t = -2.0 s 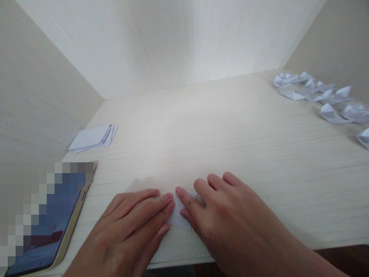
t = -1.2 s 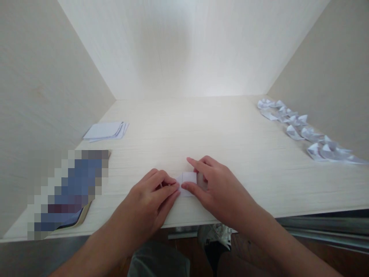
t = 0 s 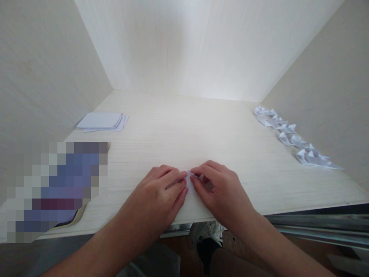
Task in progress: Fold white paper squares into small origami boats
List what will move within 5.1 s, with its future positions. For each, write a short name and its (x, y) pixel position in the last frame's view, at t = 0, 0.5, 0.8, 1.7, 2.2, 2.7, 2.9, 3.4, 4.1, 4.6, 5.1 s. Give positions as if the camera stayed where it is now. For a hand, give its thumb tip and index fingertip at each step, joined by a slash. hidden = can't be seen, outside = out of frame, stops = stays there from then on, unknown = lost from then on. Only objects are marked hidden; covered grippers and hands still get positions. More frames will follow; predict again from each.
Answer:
small white origami paper: (190, 180) (189, 181) (190, 181) (188, 182) (187, 182) (188, 185) (191, 187) (195, 186) (190, 183) (187, 190) (186, 193)
left hand: (186, 187)/(191, 186) (185, 187)/(191, 187) (186, 188)/(191, 186) (186, 194)/(192, 185) (188, 194)/(193, 183) (183, 208)/(195, 188) (184, 209)/(196, 189) (191, 208)/(196, 186) (190, 176)/(192, 172) (193, 185)/(187, 180) (190, 183)/(185, 176)
right hand: (194, 176)/(189, 178) (197, 188)/(188, 186) (196, 188)/(188, 191) (195, 188)/(189, 194) (194, 192)/(188, 189) (190, 206)/(186, 188) (196, 206)/(189, 187) (210, 209)/(203, 199) (208, 210)/(200, 189) (208, 211)/(199, 191) (207, 209)/(196, 189)

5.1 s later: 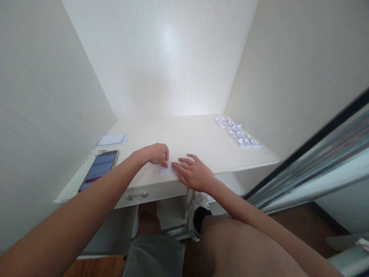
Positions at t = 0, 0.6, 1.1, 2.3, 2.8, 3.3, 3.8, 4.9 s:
small white origami paper: (166, 170) (171, 155) (165, 176) (167, 173) (174, 172) (179, 165) stops
left hand: (169, 166)/(166, 162) (171, 158)/(160, 160) (169, 181)/(161, 177) (169, 177)/(164, 167) (171, 177)/(170, 169) (170, 172)/(171, 164) (169, 171)/(169, 162) (171, 168)/(172, 168)
right hand: (178, 175)/(171, 166) (175, 154)/(174, 142) (166, 179)/(159, 169) (170, 177)/(172, 174) (177, 172)/(176, 174) (177, 169)/(181, 171) (178, 167)/(185, 172) (174, 171)/(178, 172)

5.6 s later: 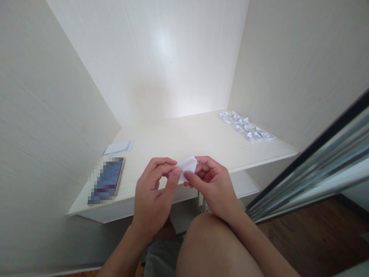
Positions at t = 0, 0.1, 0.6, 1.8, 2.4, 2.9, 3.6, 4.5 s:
small white origami paper: (186, 168) (185, 169) (183, 170) (188, 185) (187, 183) (193, 191) (194, 159) (164, 152)
left hand: (177, 169)/(181, 173) (177, 165)/(181, 175) (183, 172)/(184, 170) (190, 182)/(190, 177) (188, 181)/(177, 155) (186, 189)/(179, 158) (186, 162)/(177, 150) (161, 153)/(162, 151)
right hand: (183, 173)/(188, 163) (183, 174)/(188, 163) (183, 173)/(189, 163) (191, 192)/(184, 185) (190, 181)/(192, 162) (198, 186)/(194, 174) (197, 156)/(198, 145) (167, 154)/(166, 152)

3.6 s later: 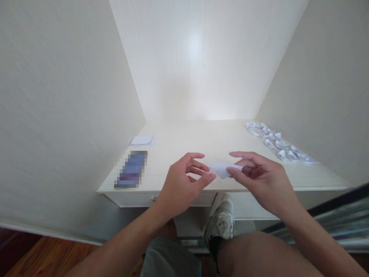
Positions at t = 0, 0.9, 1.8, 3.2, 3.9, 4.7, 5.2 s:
small white origami paper: (223, 169) (186, 154) (188, 163) (190, 164) stops
left hand: (214, 172)/(204, 156) (184, 155)/(185, 154) (189, 165)/(189, 160) (190, 164)/(192, 164) (190, 165)/(192, 167) (187, 163)/(185, 168) (196, 161)/(194, 167)
right hand: (226, 167)/(228, 156) (189, 157)/(188, 155) (192, 167)/(190, 162) (194, 163)/(192, 163) (193, 165)/(192, 170) (197, 165)/(197, 171) (196, 163)/(198, 170)

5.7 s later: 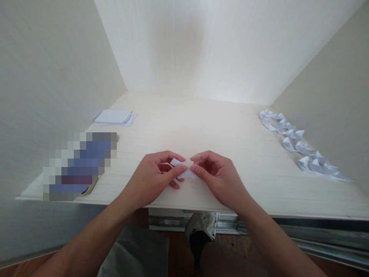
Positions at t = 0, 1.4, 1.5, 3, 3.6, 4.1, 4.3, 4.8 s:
small white origami paper: (184, 170) (186, 173) (186, 171) (182, 171) (185, 171) (188, 175) (189, 179) (187, 180)
left hand: (188, 165)/(185, 161) (196, 190)/(197, 165) (195, 187)/(196, 164) (183, 166)/(180, 167) (187, 167)/(182, 168) (189, 170)/(182, 171) (192, 173)/(186, 171) (191, 169)/(187, 174)
right hand: (192, 164)/(192, 161) (189, 167)/(193, 167) (188, 166)/(190, 165) (186, 168)/(180, 167) (186, 162)/(183, 160) (186, 164)/(189, 163) (187, 166)/(191, 165) (186, 174)/(188, 171)

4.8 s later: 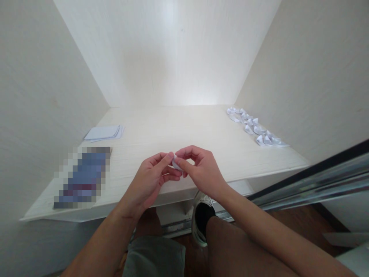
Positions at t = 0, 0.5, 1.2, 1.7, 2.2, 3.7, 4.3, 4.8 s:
small white origami paper: (176, 163) (172, 163) (168, 178) (165, 179) (166, 172) (169, 169) (168, 166) (176, 170)
left hand: (177, 154)/(176, 160) (166, 152)/(169, 157) (160, 163)/(164, 170) (157, 164)/(162, 170) (153, 161)/(159, 163) (152, 164)/(157, 165) (150, 165)/(155, 164) (159, 167)/(162, 166)
right hand: (174, 158)/(176, 158) (182, 158)/(178, 159) (176, 190)/(175, 177) (174, 190)/(173, 183) (180, 175)/(177, 178) (186, 170)/(186, 176) (185, 161)/(185, 165) (191, 164)/(190, 163)

